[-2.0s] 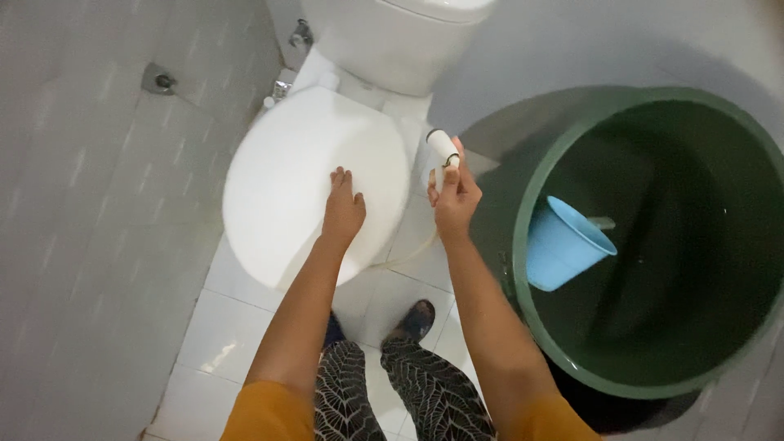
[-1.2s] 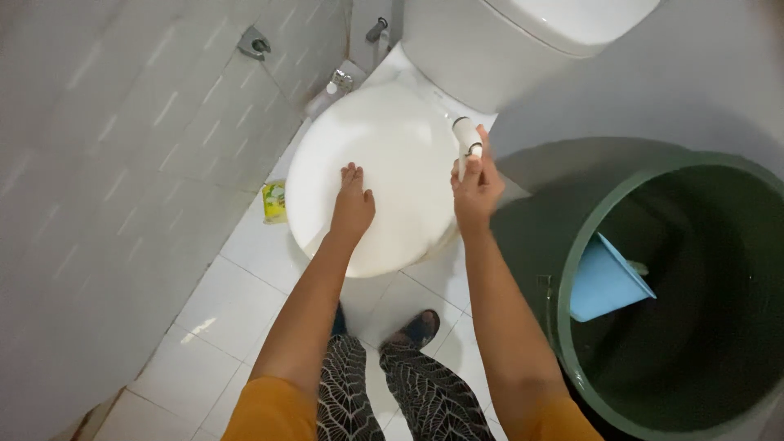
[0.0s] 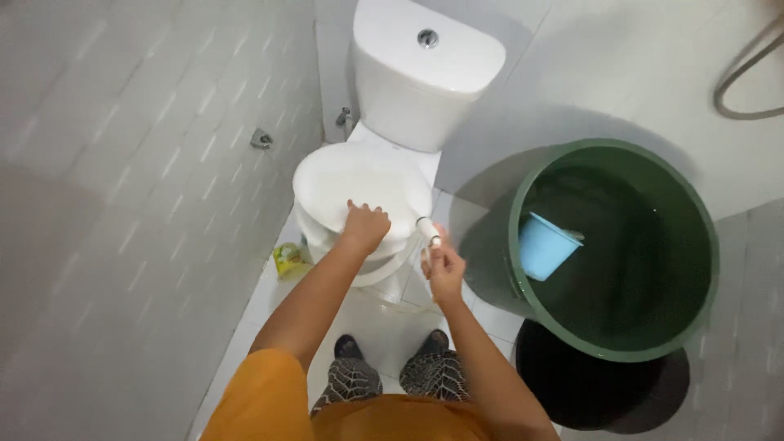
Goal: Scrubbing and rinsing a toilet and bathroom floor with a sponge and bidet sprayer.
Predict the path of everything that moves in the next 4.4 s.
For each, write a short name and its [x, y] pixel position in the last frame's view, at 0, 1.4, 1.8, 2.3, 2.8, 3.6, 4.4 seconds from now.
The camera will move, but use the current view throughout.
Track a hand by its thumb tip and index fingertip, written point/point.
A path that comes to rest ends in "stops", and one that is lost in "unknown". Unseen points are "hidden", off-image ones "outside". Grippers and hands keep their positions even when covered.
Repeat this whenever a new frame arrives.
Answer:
white bidet sprayer: [431, 235] [422, 196] [350, 177] [405, 119] [392, 114] [433, 129] [442, 148]
white toilet lid: [361, 196] [381, 112] [360, 106] [374, 100] stops
left hand: [370, 232]/[377, 219] [389, 142]/[412, 115] [317, 139]/[329, 107] [371, 116]/[372, 90] [396, 82]/[404, 74] [406, 95]/[417, 93] [435, 133]/[441, 131]
right hand: [436, 244]/[431, 229] [424, 205]/[432, 189] [351, 184]/[362, 167] [407, 131]/[419, 111] [393, 127]/[408, 105] [431, 137]/[446, 121] [442, 156]/[454, 140]

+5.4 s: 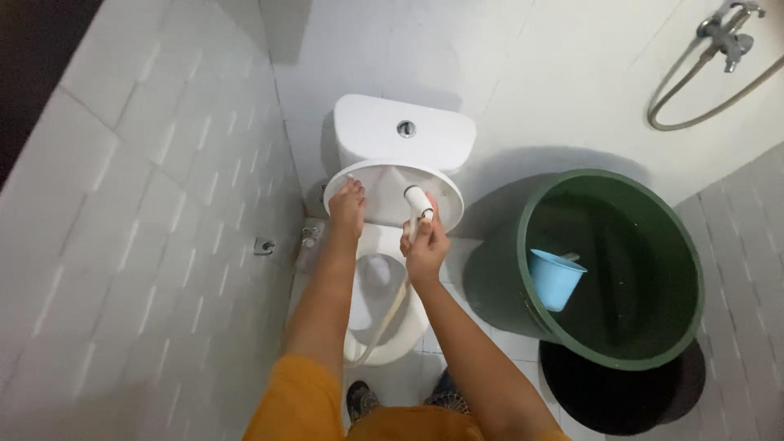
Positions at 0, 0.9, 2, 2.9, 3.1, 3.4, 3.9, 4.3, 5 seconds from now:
white bidet sprayer: [419, 206] [388, 200] [475, 222] [467, 229] [449, 225] [405, 212] [430, 213] [380, 215] [383, 260]
left hand: [353, 183]/[356, 177] [343, 182]/[347, 183] [411, 185]/[399, 172] [380, 207]/[381, 188] [369, 203]/[369, 185] [363, 204]/[361, 183] [363, 204]/[361, 180] [355, 202]/[352, 183] [351, 264]/[351, 254]
right hand: [427, 217]/[425, 194] [397, 203]/[392, 188] [479, 227]/[481, 212] [470, 239]/[475, 221] [451, 235]/[458, 214] [410, 227]/[416, 201] [425, 225]/[439, 203] [382, 229]/[383, 203] [389, 265]/[386, 249]

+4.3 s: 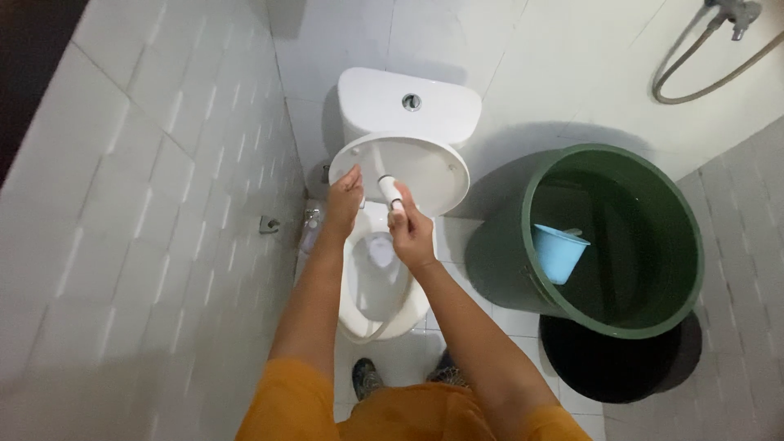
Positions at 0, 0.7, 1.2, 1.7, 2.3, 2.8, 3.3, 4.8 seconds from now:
white bidet sprayer: [392, 196] [392, 242] [351, 283] [352, 322] [385, 326] [449, 302] [481, 270] [334, 280]
left hand: [361, 184]/[358, 165] [355, 248]/[356, 237] [327, 297]/[326, 286] [327, 317]/[325, 312] [348, 324]/[348, 328] [354, 327]/[367, 330] [366, 323]/[377, 323] [320, 276]/[322, 270]
right hand: [394, 211]/[396, 184] [398, 247]/[395, 232] [356, 284]/[348, 276] [356, 321]/[349, 314] [391, 324]/[381, 318] [456, 301]/[447, 292] [489, 270]/[482, 260] [343, 276]/[336, 269]

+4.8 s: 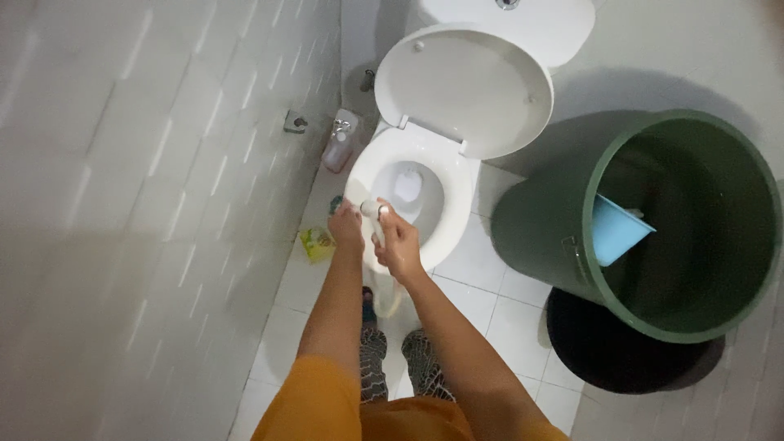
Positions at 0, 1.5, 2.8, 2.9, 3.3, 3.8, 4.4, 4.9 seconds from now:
white bidet sprayer: [374, 213] [432, 237] [544, 79] [567, 83] [607, 118] [575, 165] [544, 191] [560, 192]
white toilet seat: [410, 197] [409, 191] [470, 70] [474, 70] [469, 85] stops
left hand: [350, 205]/[353, 200] [367, 229]/[367, 229] [510, 45]/[481, 19] [520, 46]/[480, 9] [515, 80]/[514, 16] [506, 137]/[537, 106] [531, 146]/[532, 152] [467, 155]/[460, 164]
right hand: [386, 211]/[377, 202] [443, 238]/[430, 226] [553, 94]/[556, 69] [578, 98]/[578, 74] [621, 135]/[624, 110] [588, 178]/[588, 155] [556, 205]/[554, 182] [566, 205]/[571, 188]

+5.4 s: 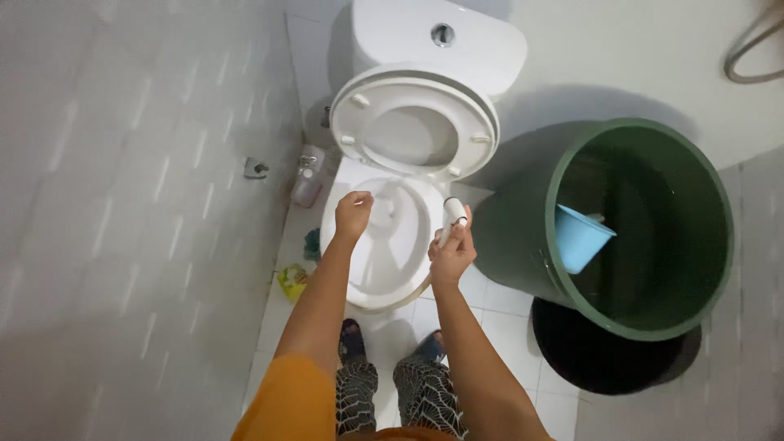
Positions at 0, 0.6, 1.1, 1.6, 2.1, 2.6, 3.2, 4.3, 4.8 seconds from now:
white bidet sprayer: [453, 214] [409, 159] [375, 159] [380, 169] [338, 105] [340, 25] [350, 126] [474, 211] [514, 227]
left hand: [372, 197]/[370, 195] [360, 146]/[357, 129] [346, 151]/[346, 136] [337, 165]/[336, 147] [340, 101]/[349, 98] [329, 64]/[333, 62] [336, 127]/[335, 120] [399, 206]/[398, 204] [451, 222]/[449, 216]
right hand: [462, 223]/[463, 206] [406, 179]/[415, 149] [384, 172]/[386, 145] [383, 178]/[386, 159] [341, 115]/[346, 94] [337, 20]/[342, 12] [348, 125]/[351, 118] [486, 218]/[483, 205] [532, 229]/[518, 217]

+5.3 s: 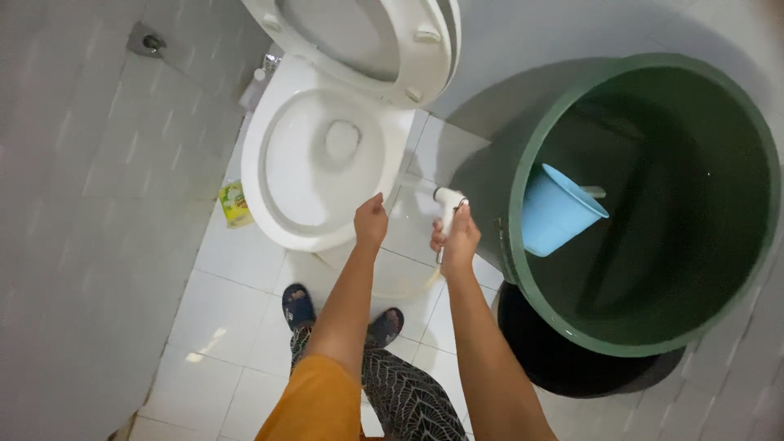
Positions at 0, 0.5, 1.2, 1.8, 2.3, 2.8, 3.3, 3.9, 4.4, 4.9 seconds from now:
white bidet sprayer: [450, 203] [418, 237] [307, 260] [252, 210] [249, 165] [306, 174] [393, 207] [409, 170] [411, 156] [384, 152]
left hand: [380, 203]/[381, 194] [373, 233]/[374, 220] [294, 252]/[291, 236] [266, 209]/[260, 192] [266, 165]/[263, 148] [292, 151]/[290, 139] [369, 149]/[372, 161] [370, 148]/[365, 125] [359, 152]/[356, 127] [349, 149]/[343, 124]
right hand: [466, 205]/[447, 204] [431, 239]/[419, 229] [316, 260]/[311, 245] [257, 213]/[256, 198] [252, 171]/[257, 154] [315, 183]/[318, 160] [409, 215]/[401, 192] [421, 182]/[415, 161] [425, 167]/[407, 158] [403, 153]/[385, 150]

